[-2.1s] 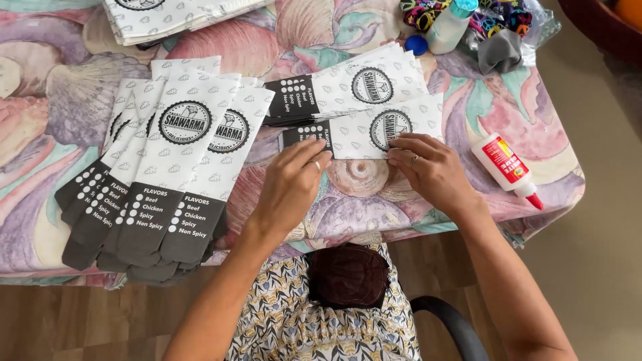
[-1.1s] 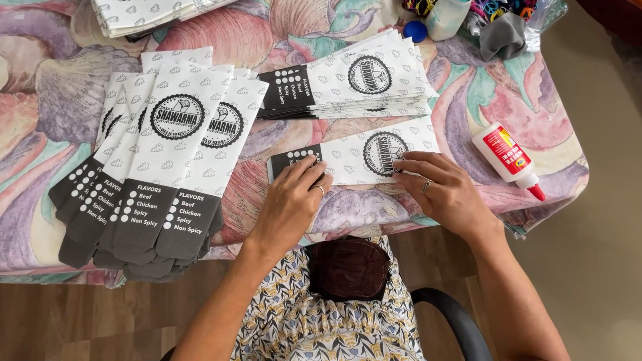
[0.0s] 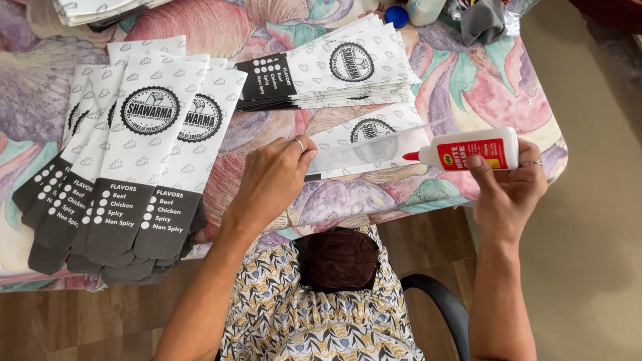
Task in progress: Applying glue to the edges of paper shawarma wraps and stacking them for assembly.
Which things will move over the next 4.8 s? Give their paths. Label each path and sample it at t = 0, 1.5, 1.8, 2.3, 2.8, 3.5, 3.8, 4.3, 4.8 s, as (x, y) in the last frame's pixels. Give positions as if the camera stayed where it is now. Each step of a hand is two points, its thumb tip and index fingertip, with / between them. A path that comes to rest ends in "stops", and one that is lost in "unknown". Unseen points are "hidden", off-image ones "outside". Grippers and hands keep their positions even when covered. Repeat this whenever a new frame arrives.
white glue bottle with red nozzle: (469, 152) (360, 154) (489, 137) (478, 141) (478, 141) (478, 141) (478, 141) (506, 137) (476, 148)
black and white shawarma wrapper: (351, 148) (348, 132) (355, 146) (348, 145) (355, 187) (153, 145) stops
black and white shawarma wrapper: (329, 66) (329, 66) (329, 66) (329, 66) (329, 66) (343, 151) (348, 148) (353, 148) (353, 144)
left hand: (312, 156)/(311, 151) (309, 146)/(309, 154) (327, 185)/(329, 160) (325, 213)/(316, 165) (350, 214)/(345, 174) (156, 173)/(157, 150) (304, 182)/(315, 168) (305, 171)/(312, 168) (305, 149)/(299, 144)
right hand: (472, 156)/(487, 154) (376, 151)/(393, 136) (508, 114)/(526, 118) (384, 205)/(397, 154) (389, 104)/(391, 81) (393, 171)/(382, 161) (408, 175)/(402, 164) (488, 145)/(500, 134) (473, 155)/(494, 145)

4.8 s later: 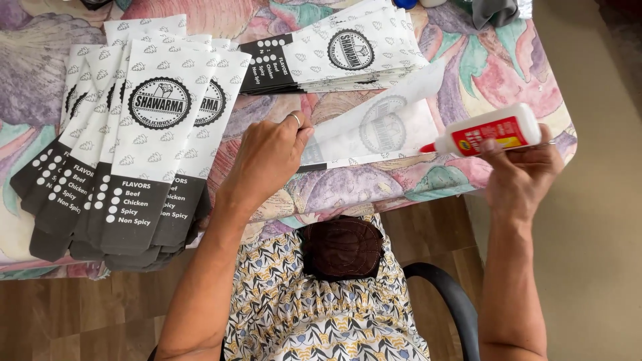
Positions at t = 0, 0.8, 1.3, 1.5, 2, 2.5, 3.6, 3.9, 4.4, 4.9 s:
white glue bottle with red nozzle: (487, 134) (333, 156) (492, 128) stops
black and white shawarma wrapper: (359, 130) (352, 120) (355, 141) (355, 137) (355, 133) (351, 129) (344, 155) (346, 152) (362, 182) (143, 94)
black and white shawarma wrapper: (327, 54) (327, 54) (327, 54) (327, 54) (327, 54) (327, 54) (327, 54) (327, 54) (346, 64) (344, 148)
left hand: (310, 135)/(304, 130) (306, 123)/(305, 134) (329, 177)/(331, 157) (346, 190)/(340, 161) (325, 201)/(292, 149) (367, 214)/(339, 159) (359, 188)/(330, 133) (336, 195)/(264, 133) (301, 191)/(314, 170) (165, 136)/(147, 107)
right hand: (482, 142)/(504, 132) (336, 163)/(358, 142) (504, 124)/(519, 119) (490, 125)/(518, 112) (407, 179)/(426, 136) (355, 220)/(357, 153) (389, 151)/(403, 95) (418, 111)/(422, 77) (391, 80)/(385, 70) (446, 140)/(446, 122)

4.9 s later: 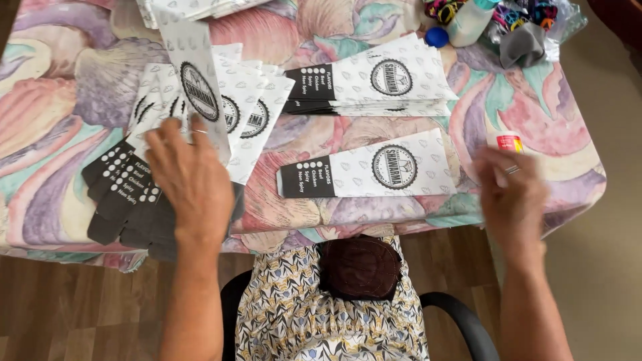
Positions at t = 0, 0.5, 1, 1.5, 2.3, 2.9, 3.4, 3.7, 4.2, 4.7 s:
black and white shawarma wrapper: (204, 110) (312, 178) (317, 175) (207, 136) (181, 134) stops
left hand: (214, 147)/(204, 122) (327, 182)/(297, 155) (317, 223)/(286, 186) (184, 171)/(180, 163) (307, 197)/(314, 192) (326, 207)/(329, 202) (327, 204)/(337, 202) (327, 207)/(335, 205) (376, 181)/(368, 146) (313, 199)/(288, 165)
right hand: (470, 171)/(471, 154) (497, 167)/(539, 142) (388, 192)/(383, 190) (394, 194)/(389, 193) (400, 193)/(393, 193) (418, 193)/(411, 193) (408, 189)/(410, 189) (403, 194)/(404, 151) (412, 196)/(410, 133) (407, 195)/(420, 129)

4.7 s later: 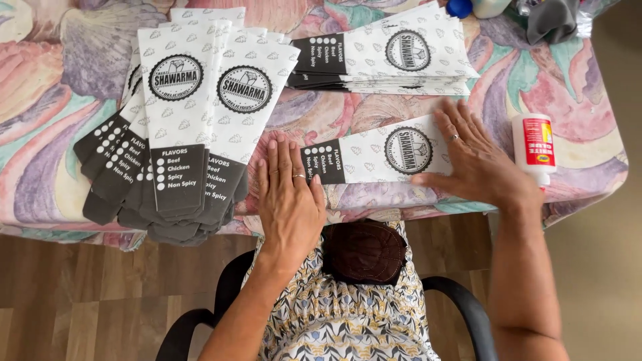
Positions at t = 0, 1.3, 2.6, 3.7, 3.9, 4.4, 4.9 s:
white glue bottle with red nozzle: (535, 147) (534, 152) (494, 173) (428, 207) (523, 191) (538, 140) (538, 140)
black and white shawarma wrapper: (383, 154) (382, 154) (387, 144) (381, 155) (384, 154) (278, 102) (202, 111)
black and white shawarma wrapper: (383, 52) (383, 52) (383, 52) (383, 52) (383, 52) (383, 52) (398, 135)
left hand: (318, 179)/(292, 142) (341, 188)/(343, 171) (330, 141)/(326, 148) (336, 207)/(340, 189) (342, 208)/(347, 182) (238, 158)/(218, 142) (240, 155)/(247, 142)
right hand: (416, 177)/(433, 107) (534, 146)/(549, 140) (490, 180)/(522, 182) (440, 202)/(440, 177) (536, 185)/(528, 166) (459, 85)/(454, 63) (428, 157)/(416, 147)

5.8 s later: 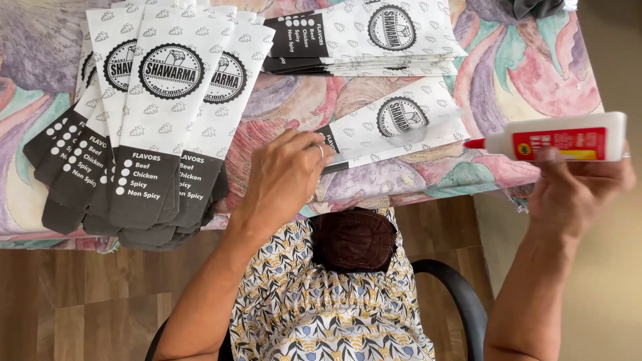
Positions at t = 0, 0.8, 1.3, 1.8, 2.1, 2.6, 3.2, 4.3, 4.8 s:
white glue bottle with red nozzle: (557, 139) (525, 126) (355, 155) (522, 113) (524, 114) (524, 114) (524, 114) (588, 135) (508, 141)
black and white shawarma wrapper: (378, 128) (377, 119) (378, 114) (377, 131) (382, 132) (375, 142) (156, 97) stops
black and white shawarma wrapper: (365, 31) (365, 31) (365, 31) (365, 31) (365, 31) (365, 31) (375, 70) (385, 130) (390, 125)
left hand: (331, 162)/(327, 156) (318, 132)/(313, 134) (315, 127)/(316, 134) (338, 192)/(348, 161) (351, 199)/(352, 161) (337, 202)/(346, 168) (113, 146)/(89, 122) (348, 167)/(344, 155) (341, 130)/(338, 129)
right hand: (542, 148)/(582, 127) (514, 130)/(538, 130) (349, 166)/(371, 136) (541, 96)/(557, 94) (413, 174)/(414, 135) (471, 139)/(484, 116) (403, 91)/(385, 94) (586, 139)/(625, 120) (507, 151)/(538, 178)

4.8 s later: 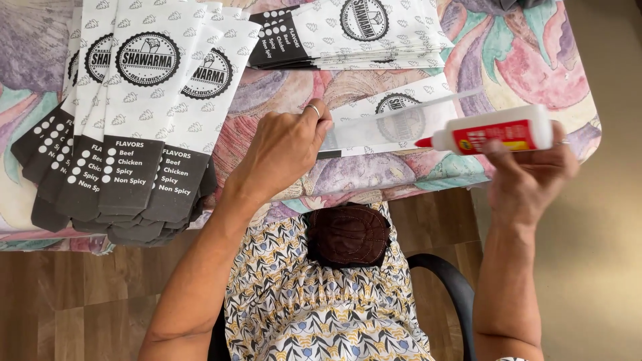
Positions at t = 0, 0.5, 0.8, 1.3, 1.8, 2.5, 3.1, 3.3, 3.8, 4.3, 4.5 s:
white glue bottle with red nozzle: (492, 133) (536, 128) (467, 133) (351, 134) (480, 168) (520, 105) (520, 105) (523, 105) (527, 119) (521, 121) (483, 125)
black and white shawarma wrapper: (376, 120) (377, 109) (379, 106) (386, 96) (370, 126) (182, 77) (157, 88) stops
black and white shawarma wrapper: (338, 25) (338, 25) (338, 25) (338, 25) (338, 25) (340, 26) (355, 104) (357, 108) (366, 108) stops
left hand: (327, 127)/(324, 126) (323, 116)/(319, 113) (321, 110)/(314, 113) (316, 112)/(319, 119) (336, 190)/(333, 158) (148, 131)/(123, 127) (320, 141)/(324, 123) (319, 150)/(326, 132) (321, 128)/(319, 126) (319, 119)/(313, 121) (318, 117)/(312, 120)
right hand: (492, 144)/(524, 170) (532, 129)/(556, 140) (465, 138)/(492, 137) (359, 140)/(376, 124) (495, 160)/(487, 139) (385, 52)/(376, 40) (448, 113)/(440, 92) (514, 113)/(554, 74) (526, 126)/(557, 132) (514, 125)/(540, 144) (480, 130)/(508, 145)

